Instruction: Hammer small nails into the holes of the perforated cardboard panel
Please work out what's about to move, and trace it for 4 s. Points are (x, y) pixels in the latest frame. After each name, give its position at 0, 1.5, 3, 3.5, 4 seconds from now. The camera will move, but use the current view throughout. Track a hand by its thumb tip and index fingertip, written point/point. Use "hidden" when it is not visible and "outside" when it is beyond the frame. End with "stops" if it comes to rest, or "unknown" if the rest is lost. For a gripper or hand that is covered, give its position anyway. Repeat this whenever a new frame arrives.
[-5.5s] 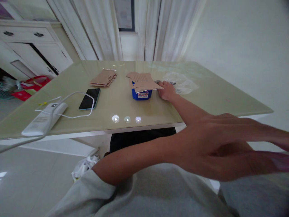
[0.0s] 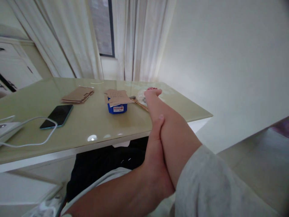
perforated cardboard panel: (119, 98) (122, 102) (121, 110) (122, 106) (124, 100)
left hand: (163, 115)/(187, 127) (105, 105)/(104, 94) (112, 102)/(110, 108) (111, 101)/(114, 99) unknown
right hand: (152, 77)/(152, 80) (130, 95)/(132, 99) (122, 98)/(120, 100) (123, 97)/(122, 103) (126, 95)/(126, 101)

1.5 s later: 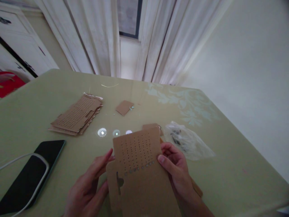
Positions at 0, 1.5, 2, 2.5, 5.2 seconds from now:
perforated cardboard panel: (141, 178) (135, 202) (139, 200) (146, 186) (136, 195)
left hand: (108, 176)/(108, 152) (118, 203)/outside (117, 196)/(126, 188) unknown
right hand: (158, 156)/(159, 150) (143, 197)/(138, 184) (145, 195)/(142, 192) (154, 179)/(149, 179) (144, 190)/(146, 207)

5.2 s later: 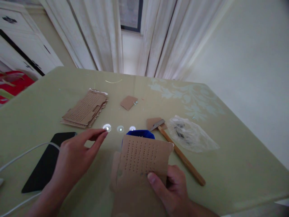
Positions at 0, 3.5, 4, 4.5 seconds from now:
perforated cardboard panel: (142, 180) (139, 185) (138, 186) (140, 180)
left hand: (103, 137)/(103, 135) (122, 205)/(127, 184) unknown
right hand: (150, 175)/(152, 190) (152, 193)/(145, 193) (145, 201)/(148, 208) (146, 187)/(156, 200)

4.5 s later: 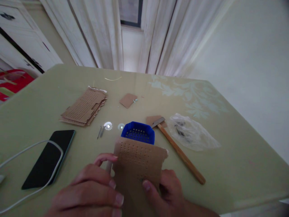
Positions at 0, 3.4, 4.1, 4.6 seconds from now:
perforated cardboard panel: (138, 178) (141, 177) (144, 137) (145, 137)
small steel nails: hidden (101, 137) (102, 129) hidden
left hand: (110, 213)/(122, 211) (100, 138)/(98, 137) (103, 126)/(101, 126) (118, 141)/(123, 138)
right hand: (144, 186)/(154, 198) (158, 168)/(148, 169) (150, 128)/(149, 124) (153, 129)/(150, 127)

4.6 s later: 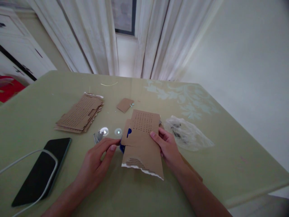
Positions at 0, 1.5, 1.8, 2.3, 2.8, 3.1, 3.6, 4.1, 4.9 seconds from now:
perforated cardboard panel: (143, 141) (141, 150) stops
wooden-handled hammer: (179, 153) (179, 153) (179, 153) (179, 153) (179, 153) (173, 147) (177, 151) (180, 150) (177, 147)
left hand: (116, 146)/(121, 143) (124, 152)/(124, 139) (112, 143)/(113, 136) (93, 136)/(91, 138) (91, 138)/(89, 140) (89, 141)/(88, 146) (96, 134)/(97, 132) (123, 135)/(124, 136) (125, 137)/(127, 138)
right hand: (150, 132)/(148, 130) (148, 139)/(147, 138) (151, 135)/(151, 141) (164, 125)/(164, 131) (162, 128)/(163, 132) (159, 136)/(162, 135) stops

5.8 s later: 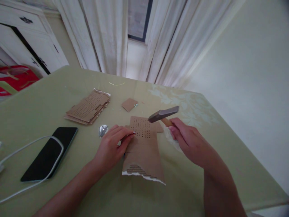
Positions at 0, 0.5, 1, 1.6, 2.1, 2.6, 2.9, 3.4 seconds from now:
wooden-handled hammer: (184, 137) (180, 136) (178, 137) (173, 136) (181, 135) (181, 135) (184, 136) (185, 138)
left hand: (132, 134)/(133, 136) (131, 134)/(133, 137) (131, 136)/(133, 138) (133, 139)/(132, 132) (105, 125)/(103, 126) (96, 131)/(95, 135) (95, 132)/(94, 136) (132, 124)/(130, 125)
right hand: (169, 127)/(168, 132) (158, 130)/(155, 131) (153, 132)/(151, 134) (149, 133)/(149, 137) (156, 129)/(152, 132) (155, 129)/(151, 130) (155, 129)/(153, 131) (156, 129)/(156, 134)

